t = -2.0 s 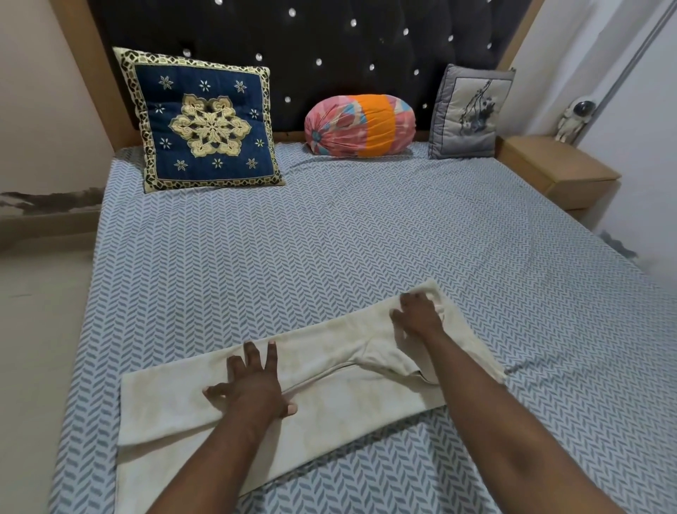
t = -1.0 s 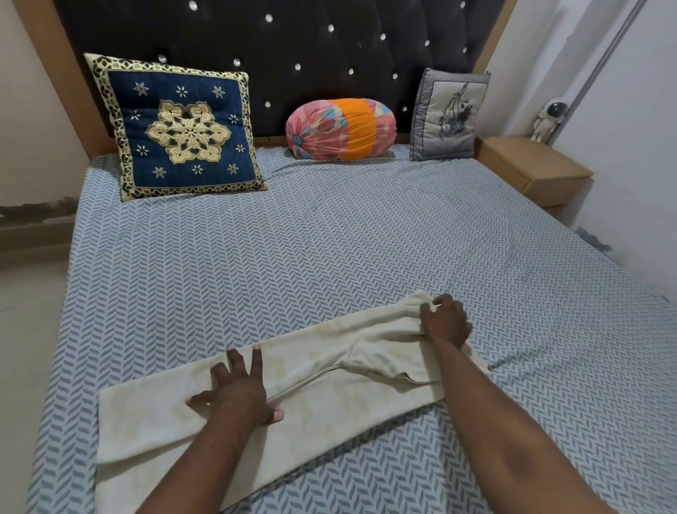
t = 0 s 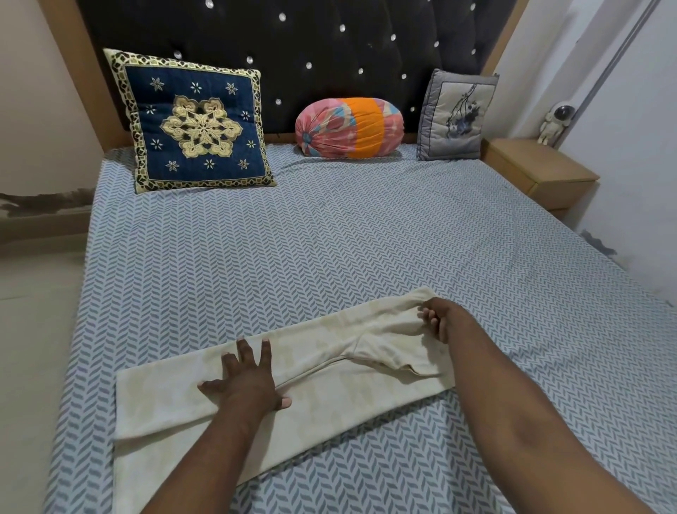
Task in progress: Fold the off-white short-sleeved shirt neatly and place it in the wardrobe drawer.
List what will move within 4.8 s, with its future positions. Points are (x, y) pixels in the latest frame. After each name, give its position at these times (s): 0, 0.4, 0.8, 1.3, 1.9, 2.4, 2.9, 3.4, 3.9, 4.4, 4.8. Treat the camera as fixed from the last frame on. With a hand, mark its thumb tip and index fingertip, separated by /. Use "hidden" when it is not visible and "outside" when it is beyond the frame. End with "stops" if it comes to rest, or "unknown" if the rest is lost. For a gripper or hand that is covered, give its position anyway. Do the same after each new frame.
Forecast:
left hand: (292, 400)/(263, 337) (291, 401)/(262, 337) (292, 402)/(262, 337) (292, 402)/(262, 337) (292, 402)/(263, 337) (293, 401)/(262, 335) (295, 399)/(263, 332) (292, 407)/(280, 351) (306, 428)/(287, 371) (303, 428)/(289, 378) (290, 470)/(280, 440)
right hand: (426, 315)/(424, 315) (418, 315)/(413, 316) (420, 291)/(416, 300) (429, 297)/(430, 298) (379, 329)/(380, 325) (398, 306)/(416, 295) (408, 293)/(428, 291) (472, 337)/(470, 335) (464, 345)/(461, 343) (457, 341)/(469, 325) (435, 365)/(435, 345)

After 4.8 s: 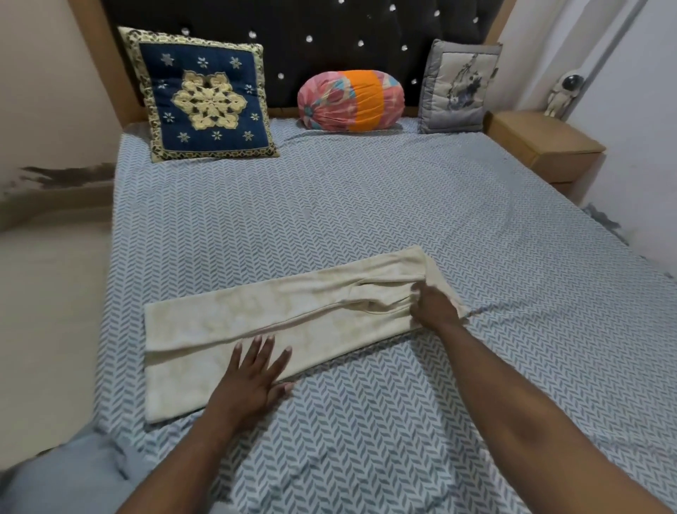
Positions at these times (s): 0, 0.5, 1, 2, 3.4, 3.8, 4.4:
off-white short-sleeved shirt: (301, 321) (312, 319) (308, 318) (327, 312) (282, 334) (223, 347) (259, 332)
left hand: (285, 384)/(278, 365) (185, 396)/(141, 371) (163, 398)/(155, 393) (205, 382)/(206, 352) (134, 404)/(139, 396) (7, 429)/(22, 415) (252, 386)/(264, 356)
right hand: (415, 309)/(417, 293) (271, 315)/(275, 309) (119, 360)/(155, 300) (210, 322)/(206, 305) (116, 341)/(112, 289) (22, 350)/(52, 337) (279, 326)/(268, 291)

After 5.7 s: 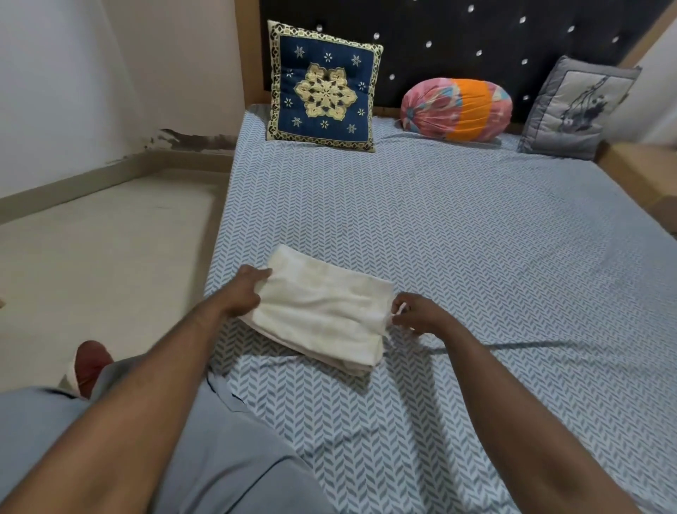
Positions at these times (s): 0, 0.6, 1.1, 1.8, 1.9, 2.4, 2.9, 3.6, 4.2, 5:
off-white short-sleeved shirt: (319, 309) (297, 305) (299, 304) (335, 331) (338, 363) (325, 365) stops
left hand: (252, 304)/(265, 272) (359, 378)/(344, 342) (324, 382)/(331, 360) (248, 286)/(262, 276) (253, 303)/(267, 295) (279, 298)/(282, 294) (289, 358)/(262, 358) (258, 300)/(257, 302) (278, 289)/(271, 288) (335, 362)/(332, 320)
right hand: (395, 322)/(396, 314) (393, 304)/(366, 298) (376, 291)/(362, 288) (414, 284)/(413, 270) (423, 304)/(423, 292) (366, 292)/(375, 289) (369, 361)/(387, 370) (366, 302)/(371, 303) (361, 289)/(366, 292) (366, 362)/(369, 345)

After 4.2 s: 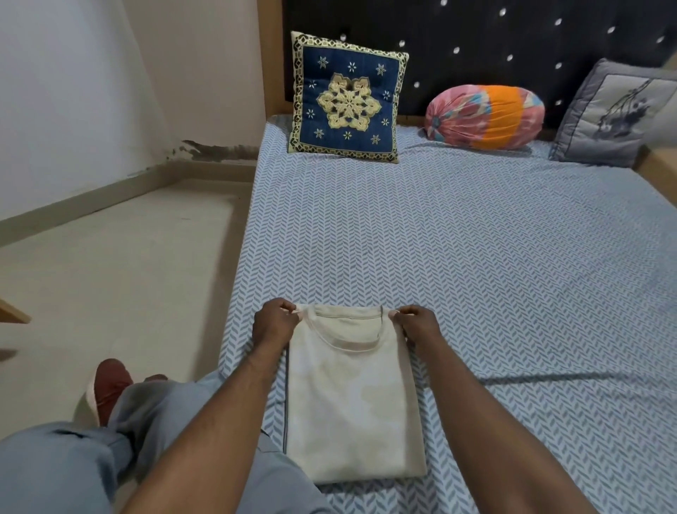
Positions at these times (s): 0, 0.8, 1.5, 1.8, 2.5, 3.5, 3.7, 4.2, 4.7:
off-white short-sleeved shirt: (353, 394) (353, 395) (352, 401) (354, 403) (353, 397) (319, 368) (266, 332) outside hidden
left hand: (304, 315)/(296, 313) (365, 397)/(361, 350) (366, 468)/(367, 392) (344, 418)/(316, 365) (316, 405)/(295, 359) (283, 364)/(287, 310) (228, 332)/(237, 278) outside unknown
right hand: (390, 314)/(395, 317) (398, 397)/(401, 378) (380, 437)/(387, 394) (389, 414)/(407, 374) (393, 386)/(407, 354) (357, 354)/(351, 304) (304, 317)/(300, 269) (7, 163)/outside unknown

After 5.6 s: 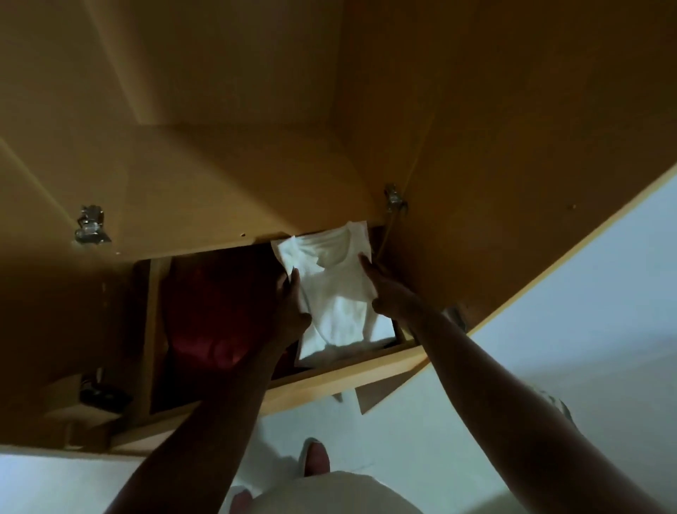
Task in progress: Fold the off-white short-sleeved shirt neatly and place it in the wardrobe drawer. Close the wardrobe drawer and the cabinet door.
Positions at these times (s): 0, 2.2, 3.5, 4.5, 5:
off-white short-sleeved shirt: (336, 297) (324, 274) (287, 272) stops
wooden wardrobe drawer: (286, 376) (286, 376) (286, 376) (281, 327) (272, 289)
folded red shirt: (217, 318) (232, 323) (220, 306) (212, 270) (212, 270)
left hand: (303, 315)/(291, 271) (264, 346)/(247, 308) (209, 359)/(207, 348) (246, 352)/(256, 358) (213, 303)/(215, 299)
right hand: (379, 303)/(364, 253) (313, 329)/(317, 280) (231, 354)/(228, 300) (329, 320)/(325, 323) (315, 279)/(312, 280)

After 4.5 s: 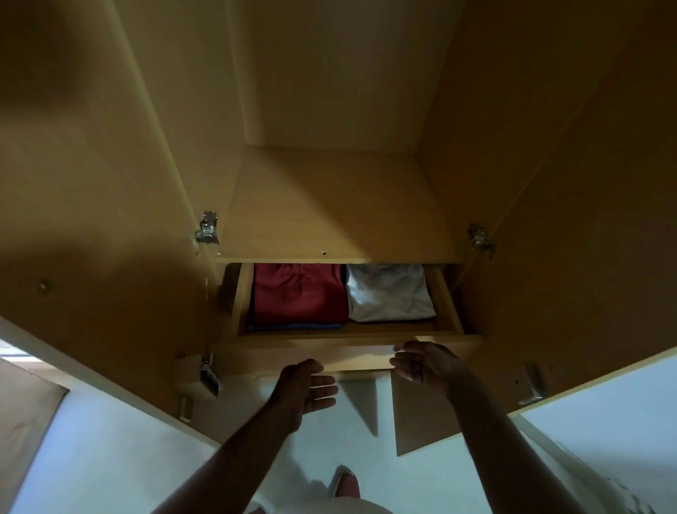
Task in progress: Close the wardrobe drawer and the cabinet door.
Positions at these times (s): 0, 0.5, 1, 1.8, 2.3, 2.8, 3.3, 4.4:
wooden wardrobe drawer: (349, 348) (345, 308) (344, 275) (324, 277) stops
wooden wardrobe door with sticker: (582, 254) (582, 254) (582, 254) (582, 254) (639, 236) (574, 226) (484, 201) (467, 177)
left hand: (317, 365)/(324, 374) (292, 312)/(292, 308) (284, 273)/(289, 269) (403, 289)/(401, 283) (562, 388)/(539, 318) (508, 338)/(488, 306) (411, 275)/(392, 247) (324, 323)/(334, 313)
right hand: (400, 351)/(393, 352) (389, 306)/(386, 307) (382, 267)/(385, 268) (419, 345)/(411, 333) (510, 421)/(522, 386) (509, 364)/(511, 337) (425, 279)/(419, 278) (359, 293)/(351, 282)

